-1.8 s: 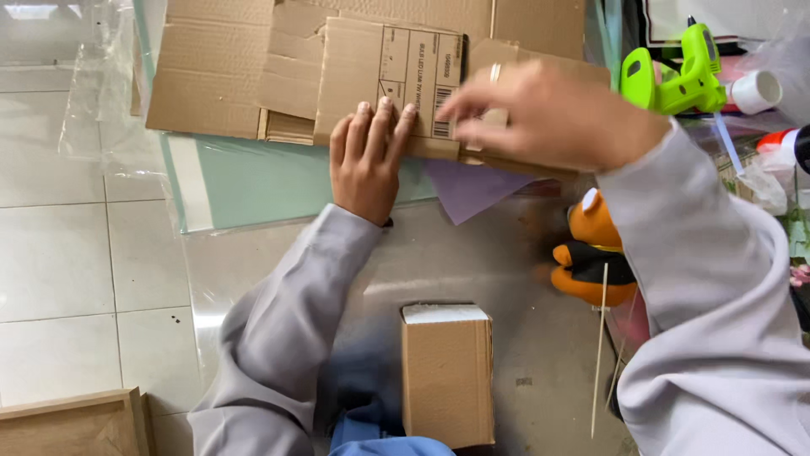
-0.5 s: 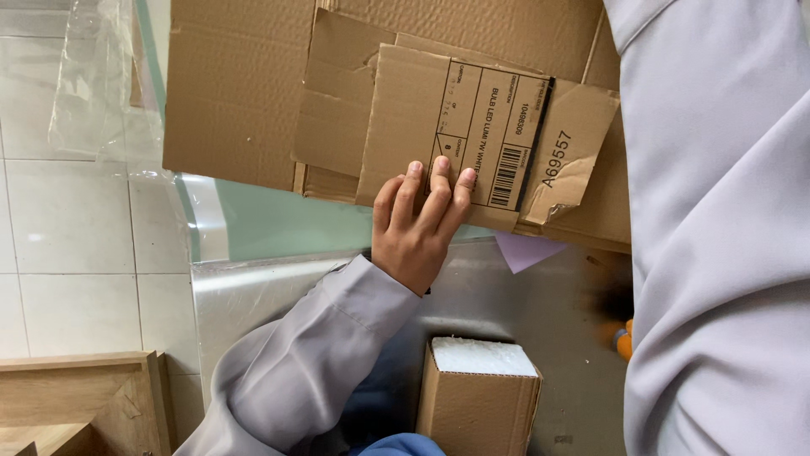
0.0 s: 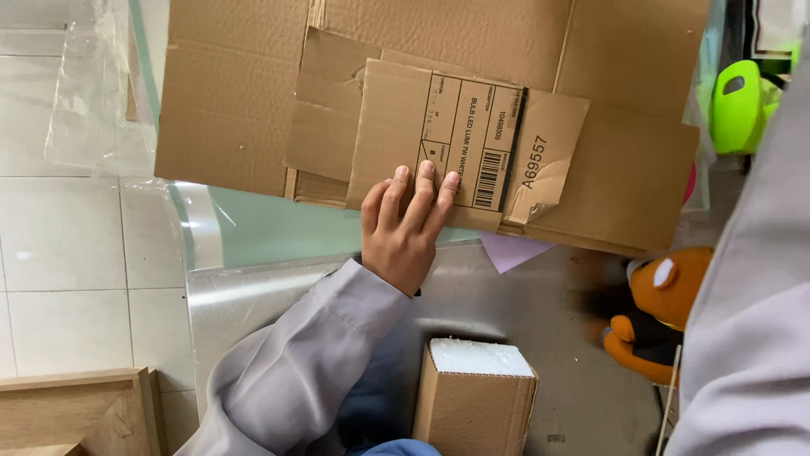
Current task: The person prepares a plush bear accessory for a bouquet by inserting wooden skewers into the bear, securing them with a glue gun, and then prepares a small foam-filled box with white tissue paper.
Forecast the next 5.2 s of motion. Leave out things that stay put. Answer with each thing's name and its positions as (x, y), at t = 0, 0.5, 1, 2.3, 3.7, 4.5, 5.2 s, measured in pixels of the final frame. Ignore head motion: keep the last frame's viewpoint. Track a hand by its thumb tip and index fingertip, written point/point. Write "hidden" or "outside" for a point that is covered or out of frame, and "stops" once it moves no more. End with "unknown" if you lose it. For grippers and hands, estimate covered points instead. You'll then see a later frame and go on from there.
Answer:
small foam-filled cardboard box: (475, 398) (475, 398) (475, 398) (475, 398) (475, 398) outside outside
thick stack of folded white tissue paper: hidden (513, 97) (516, 94) (518, 89) (550, 166) stops
thin bunch of white tissue sheets: hidden hidden hidden hidden (348, 290) (327, 312) (327, 312)
left hand: (433, 203)/(455, 183) (432, 200)/(433, 196) (426, 208)/(432, 188) (428, 207)/(432, 178) (155, 370)/(197, 318) outside/(458, 437) outside

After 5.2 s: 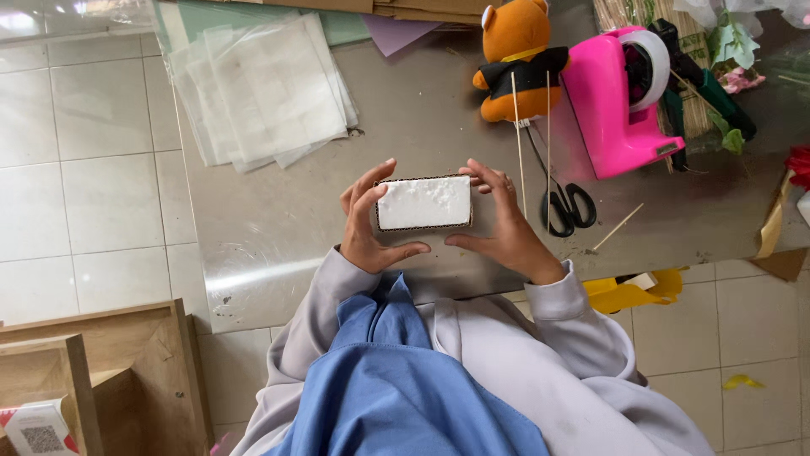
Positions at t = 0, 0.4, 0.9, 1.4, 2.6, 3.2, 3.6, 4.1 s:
orange plush bear on skewers: (519, 61) (519, 61) (519, 61) (517, 34) (528, 36) (579, 2) (465, 68) (449, 74)
left hand: (437, 254)/(390, 190) (418, 261)/(369, 197) (372, 244)/(364, 218) (363, 238)/(362, 225) (346, 238)/(351, 226) (425, 159)/(388, 65) (435, 127)/(415, 104) (415, 112)/(387, 115)
right hand: (447, 250)/(472, 169) (539, 138)/(552, 111) (497, 95)/(555, 53) (491, 81)/(549, 26) (522, 70)/(571, 20) (546, 64)/outside (476, 107)/(507, 113) (470, 100)/(496, 113)

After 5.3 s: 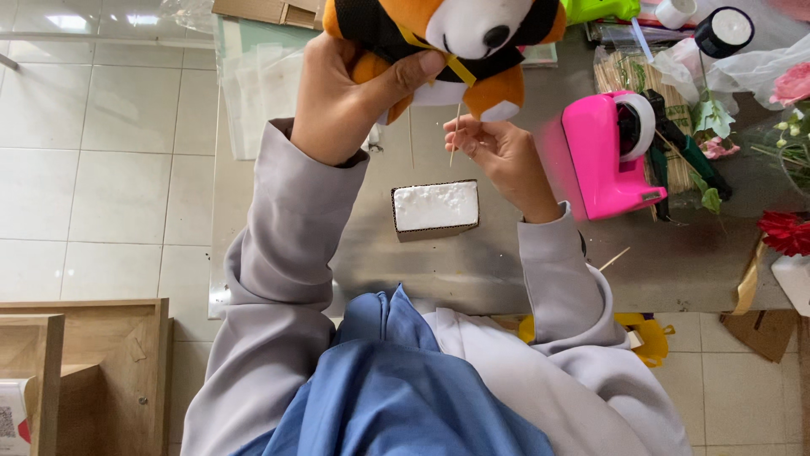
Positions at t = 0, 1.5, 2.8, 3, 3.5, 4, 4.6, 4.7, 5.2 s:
orange plush bear on skewers: (443, 38) (505, 23) (506, 68) (511, 47) (534, 70) (582, 114) (580, 102) (579, 104) (573, 111)
left hand: (441, 66)/(397, 83) (493, 111)/(433, 124) (489, 150)/(462, 112) (489, 146)/(459, 110) (501, 150)/(474, 108) (515, 167)/(453, 131) (512, 154)/(455, 136) (510, 154)/(459, 132) (500, 156)/(441, 135)
right hand: (457, 144)/(449, 139) (468, 180)/(463, 176) (463, 191)/(466, 181) (464, 184)/(469, 177) (476, 185)/(472, 180) (489, 188)/(484, 192) (477, 188)/(478, 191) stops

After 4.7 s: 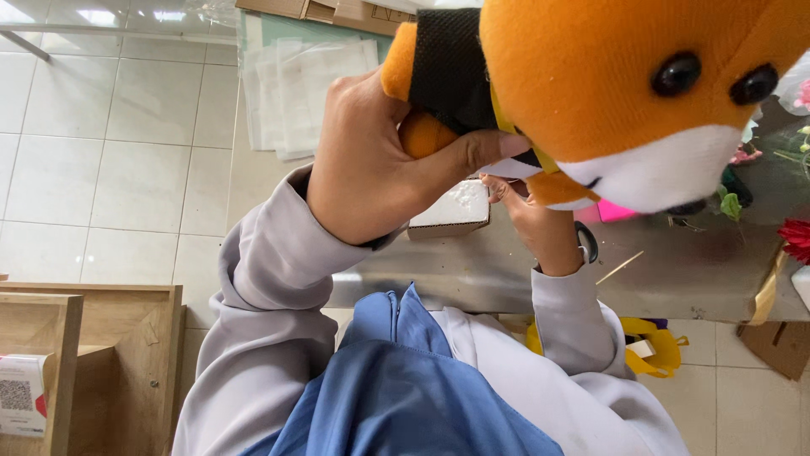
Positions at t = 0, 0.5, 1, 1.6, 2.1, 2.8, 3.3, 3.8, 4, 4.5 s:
orange plush bear on skewers: (592, 101) (587, 109) (506, 99) (507, 116) (514, 146) (510, 147) (522, 105) (510, 115) (500, 118) (497, 94)
left hand: (518, 146)/(469, 124) (508, 148)/(451, 127) (474, 159)/(456, 130) (472, 169)/(438, 164) (467, 173)/(450, 178) (447, 168)/(406, 176) (458, 155)/(441, 157) (433, 170)/(402, 176) (432, 170)/(402, 180) (443, 147)/(428, 145)
right hand: (487, 185)/(490, 194) (489, 187)/(490, 195) (494, 201)/(506, 199) (576, 187)/(570, 124) (524, 196)/(540, 175) (526, 176)/(564, 189) (525, 171)/(580, 182) (524, 172)/(572, 180) (517, 174)/(564, 182) (524, 138)/(549, 167)

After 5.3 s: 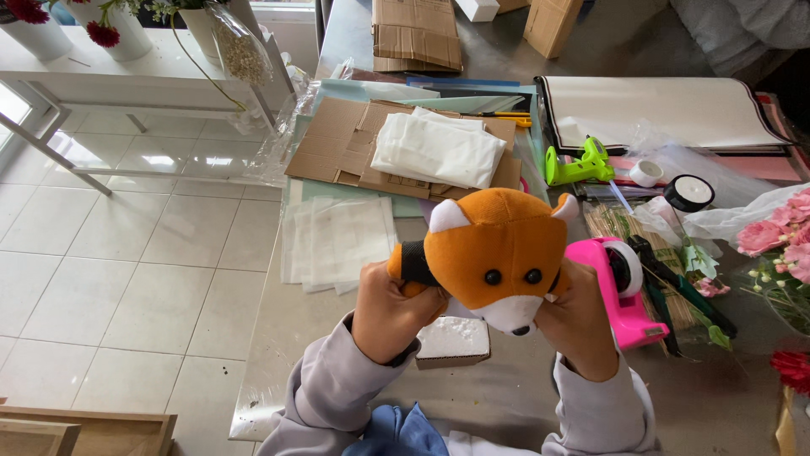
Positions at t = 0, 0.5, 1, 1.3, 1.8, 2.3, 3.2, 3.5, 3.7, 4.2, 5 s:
orange plush bear on skewers: (489, 257) (483, 273) (486, 276) (474, 292) (470, 296) (486, 253) (472, 225) (473, 225) (475, 228) (469, 220) (469, 222)
small foam-filled cardboard box: (453, 342) (453, 342) (453, 342) (453, 342) (453, 342) (466, 345) (450, 295) stops
left hand: (452, 293)/(443, 290) (438, 305)/(421, 315) (442, 306)/(423, 317) (437, 318)/(416, 327) (439, 318)/(420, 330) (467, 290)/(451, 283) (447, 250)/(438, 252) (450, 250)/(437, 258) (451, 254)/(438, 259) (448, 267)/(436, 226) (435, 265)/(436, 247)
right hand: (508, 285)/(531, 309) (501, 304)/(523, 298) (511, 310)/(532, 317) (501, 318)/(524, 324) (493, 321)/(514, 325) (505, 299)/(515, 272) (490, 244)/(502, 262) (492, 248)/(499, 262) (495, 254)/(501, 268) (483, 255)/(484, 239) (494, 268)/(481, 261)

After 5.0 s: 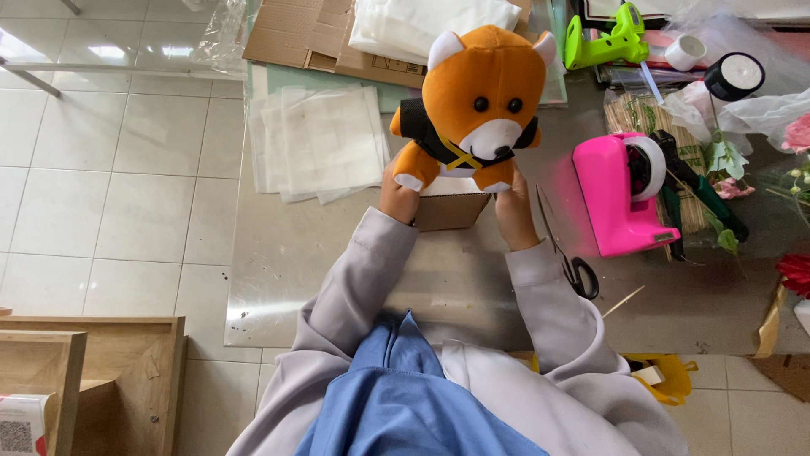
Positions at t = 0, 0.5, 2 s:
orange plush bear on skewers: (472, 111) (480, 118) (465, 140)
small foam-filled cardboard box: (452, 205) (451, 216) (451, 228)
left hand: (431, 166)/(432, 144) (411, 178)/(421, 170) (455, 222)/(415, 174)
right hand: (500, 168)/(484, 159) (481, 188)/(484, 177) (484, 204)/(488, 179)

